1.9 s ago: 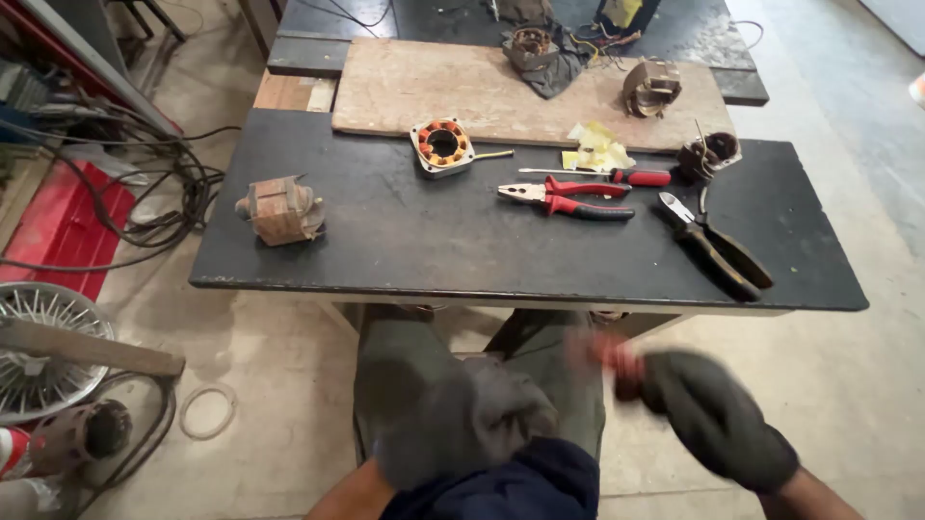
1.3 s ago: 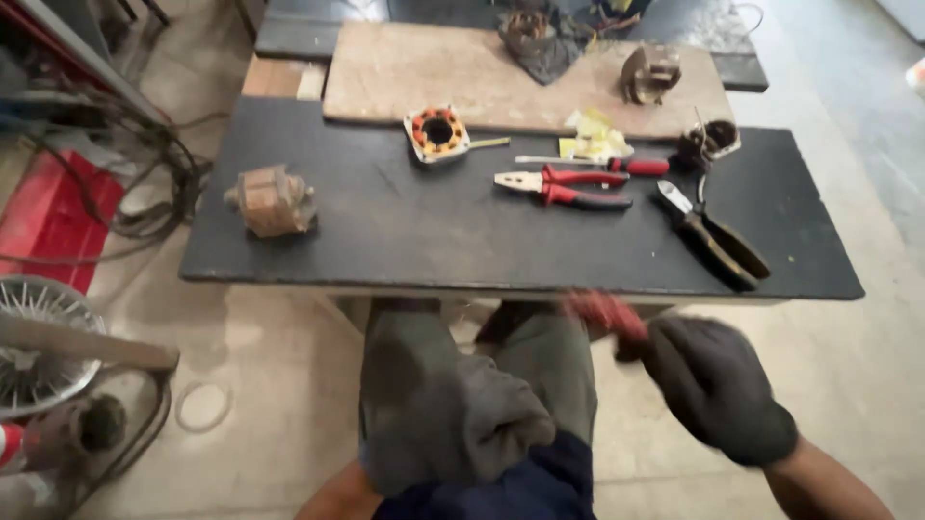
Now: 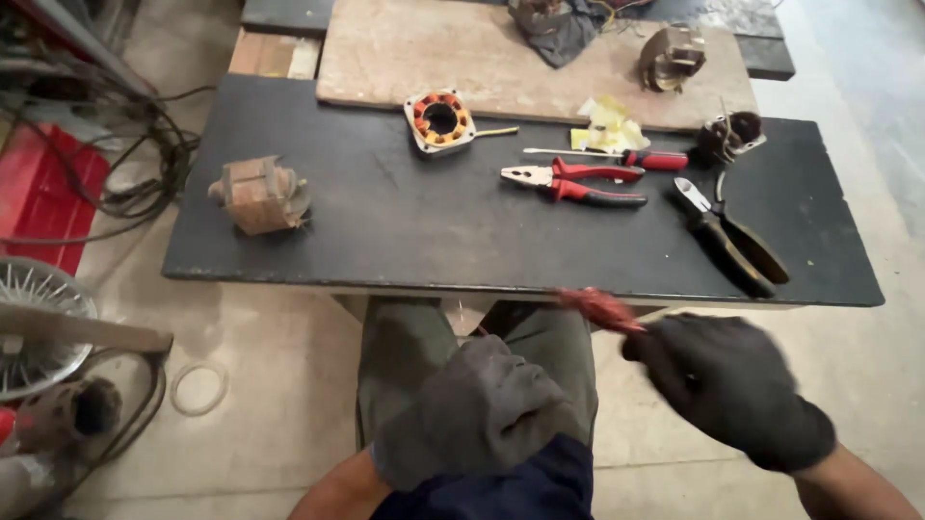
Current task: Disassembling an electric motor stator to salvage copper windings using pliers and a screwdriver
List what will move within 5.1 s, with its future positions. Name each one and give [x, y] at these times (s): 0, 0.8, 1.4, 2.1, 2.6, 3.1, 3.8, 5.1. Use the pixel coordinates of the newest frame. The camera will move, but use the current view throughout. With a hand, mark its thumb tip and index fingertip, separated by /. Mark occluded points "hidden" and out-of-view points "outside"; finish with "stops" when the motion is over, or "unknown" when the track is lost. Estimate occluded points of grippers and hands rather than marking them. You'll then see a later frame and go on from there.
copper wire bundle: [600, 309] [572, 473] [601, 473] [565, 406] [536, 293] [476, 228] [370, 285] [335, 176]
left hand: [562, 405]/[555, 407] [555, 390]/[562, 392] [556, 401]/[568, 397] [530, 377]/[546, 382] [515, 349]/[516, 366] [467, 284]/[454, 276] [360, 236]/[378, 232] [335, 185]/[302, 128]
right hand: [628, 378]/[627, 374] [618, 454]/[638, 459] [663, 440]/[689, 456] [606, 424]/[639, 432] [580, 333]/[592, 338] [512, 264]/[540, 277] [415, 282]/[440, 277] [332, 222]/[333, 148]

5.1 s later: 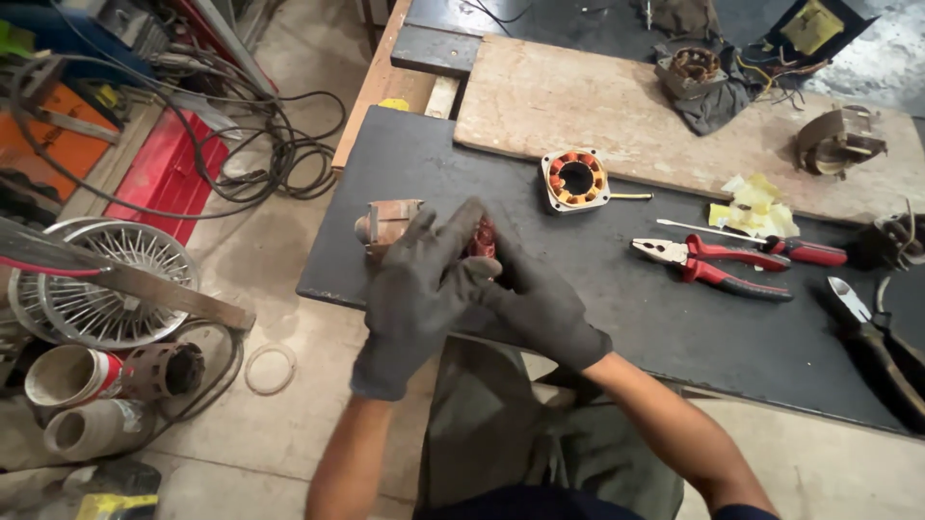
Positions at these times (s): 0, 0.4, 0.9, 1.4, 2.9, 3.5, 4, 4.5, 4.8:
copper wire bundle: [483, 238] [495, 234] [674, 282] [736, 296] [725, 310] [723, 299] [722, 289] [721, 283] [738, 306]
rusty brown motor stator: [390, 227] [401, 235] [552, 277] [645, 304] [634, 310] [632, 303] [634, 304] [636, 300] [637, 309]
left hand: [498, 260]/[475, 200] [428, 289]/[395, 175] [571, 312]/[558, 210] [685, 352]/[664, 221] [630, 287]/[605, 261] [639, 279]/[626, 276] [637, 275]/[640, 279] [589, 280]/[572, 283] [617, 296]/[599, 270]
right hand: [473, 284]/[485, 210] [483, 263]/[473, 233] [645, 303]/[645, 270] [729, 322]/[747, 275] [678, 338]/[701, 264] [681, 315]/[737, 252] [690, 334]/[710, 298] [685, 318]/[703, 279] [695, 340]/[719, 271]

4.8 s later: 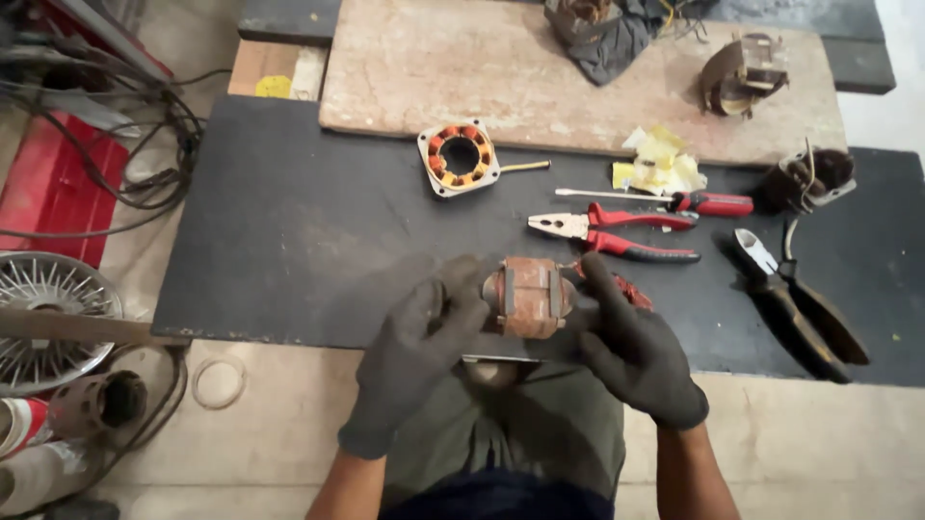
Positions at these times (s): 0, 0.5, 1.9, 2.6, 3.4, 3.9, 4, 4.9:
copper wire bundle: [624, 289] [584, 272] [609, 270] [591, 269] [600, 270] [584, 283] stops
left hand: [481, 304]/[470, 269] [499, 282]/[494, 273] [474, 273]/[474, 263] [502, 297]/[497, 288] [500, 302]/[490, 264] [458, 293]/[446, 303] [465, 294]/[448, 314] [484, 287]/[471, 266]
right hand: [587, 328]/[599, 254] [600, 328]/[601, 262] [578, 322]/[581, 279] [621, 308]/[621, 277] [608, 305]/[601, 280] stops

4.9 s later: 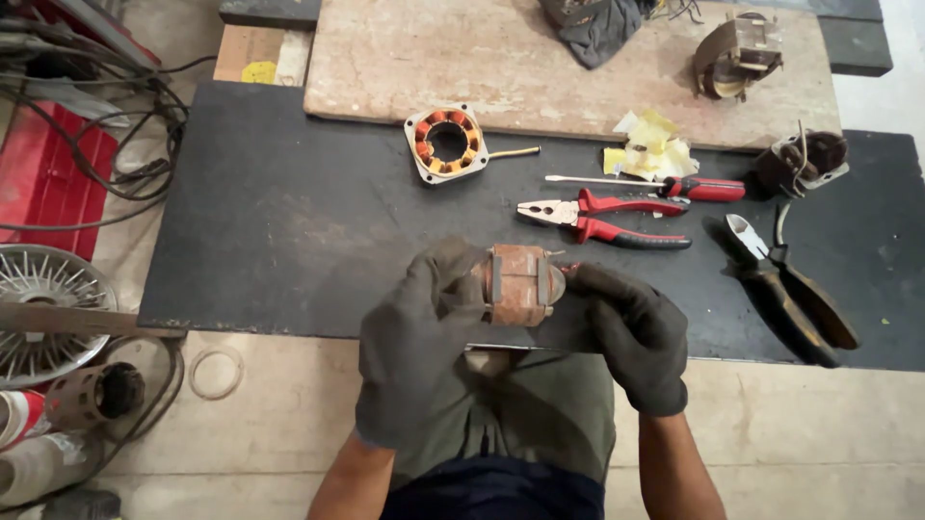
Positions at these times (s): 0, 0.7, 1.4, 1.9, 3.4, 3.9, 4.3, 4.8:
copper wire bundle: [571, 270] [572, 272] [601, 272] [599, 275] [594, 269] [569, 265] [612, 264] [603, 267]
left hand: [471, 278]/[458, 257] [497, 276]/[487, 264] [463, 255]/[473, 263] [500, 276]/[501, 254] [468, 268]/[482, 269] [486, 269]/[475, 258] [493, 264]/[504, 277] [468, 264]/[474, 285]
right hand: [597, 298]/[590, 274] [597, 291]/[592, 267] [572, 313]/[568, 288] [560, 314]/[558, 305] [592, 294]/[593, 281] [578, 295]/[575, 270] [572, 308]/[569, 272] [571, 315]/[567, 297]

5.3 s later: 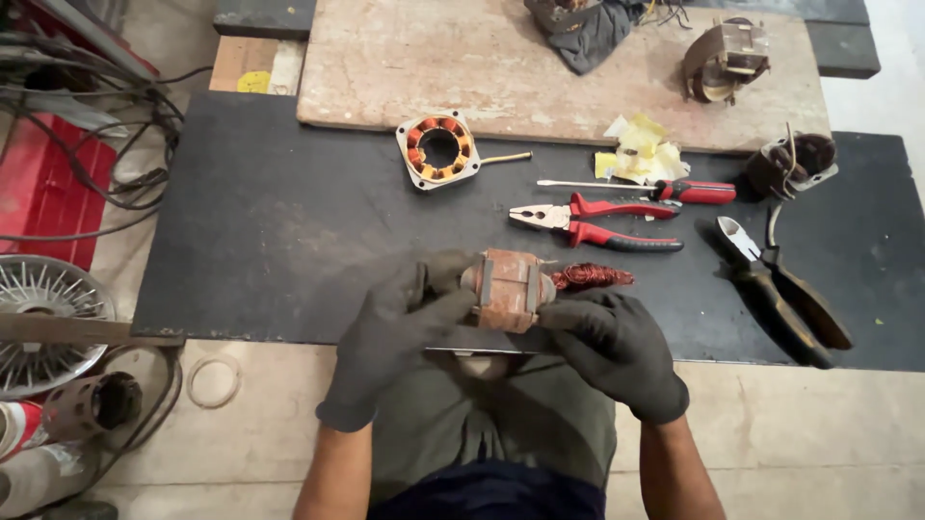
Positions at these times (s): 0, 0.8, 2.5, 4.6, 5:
copper wire bundle: [593, 276] [590, 282] hidden [796, 434] [562, 462]
rusty brown motor stator: [507, 290] [509, 293] [443, 290] [337, 265] [337, 265]
left hand: [475, 283]/[478, 266] [441, 287]/[440, 270] [459, 327]/[450, 214] [359, 500]/[365, 439] outside
right hand: [553, 326]/[546, 316] [591, 308]/[581, 308] unknown

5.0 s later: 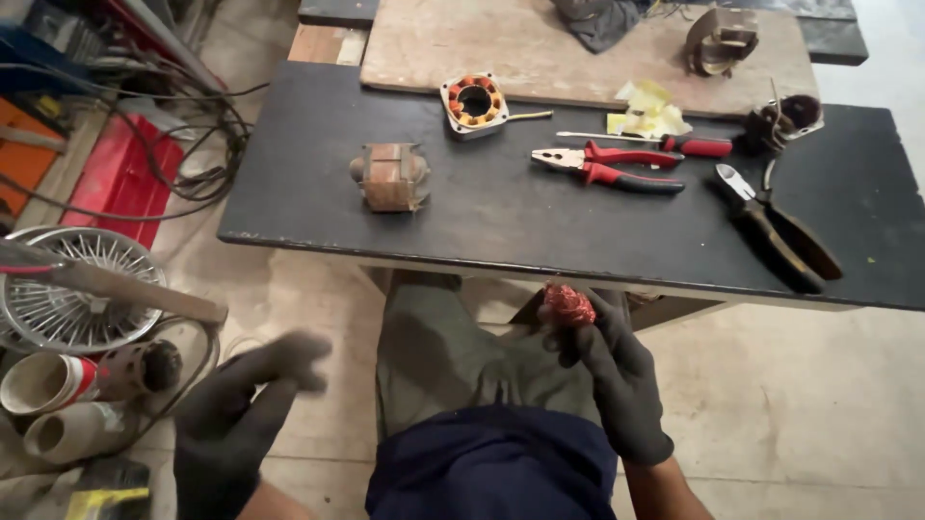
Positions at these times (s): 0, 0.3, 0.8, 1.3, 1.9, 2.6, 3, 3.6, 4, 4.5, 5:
copper wire bundle: [568, 305] [509, 333] [493, 319] [530, 299] [530, 320] [545, 438] [547, 419] [552, 445] [546, 399] [702, 280] [627, 204]
left hand: [287, 380]/[309, 345] [485, 359]/[489, 294] [491, 318]/[491, 299] [481, 341]/[503, 331] [509, 369]/[517, 380] [514, 387]/[515, 391] [523, 378]/[528, 381] [518, 374]/[527, 356] [508, 362]/[514, 373] [503, 328]/[524, 339] [460, 292]/[473, 322]
right hand: [585, 329]/[570, 291] [541, 348]/[530, 304] [523, 348]/[526, 314] [552, 332]/[539, 336] [572, 357]/[565, 353] [592, 445]/[601, 451] [597, 434]/[589, 435] [627, 421]/[614, 426] [610, 380]/[595, 412] [716, 332]/[703, 380] [662, 241]/[653, 248]

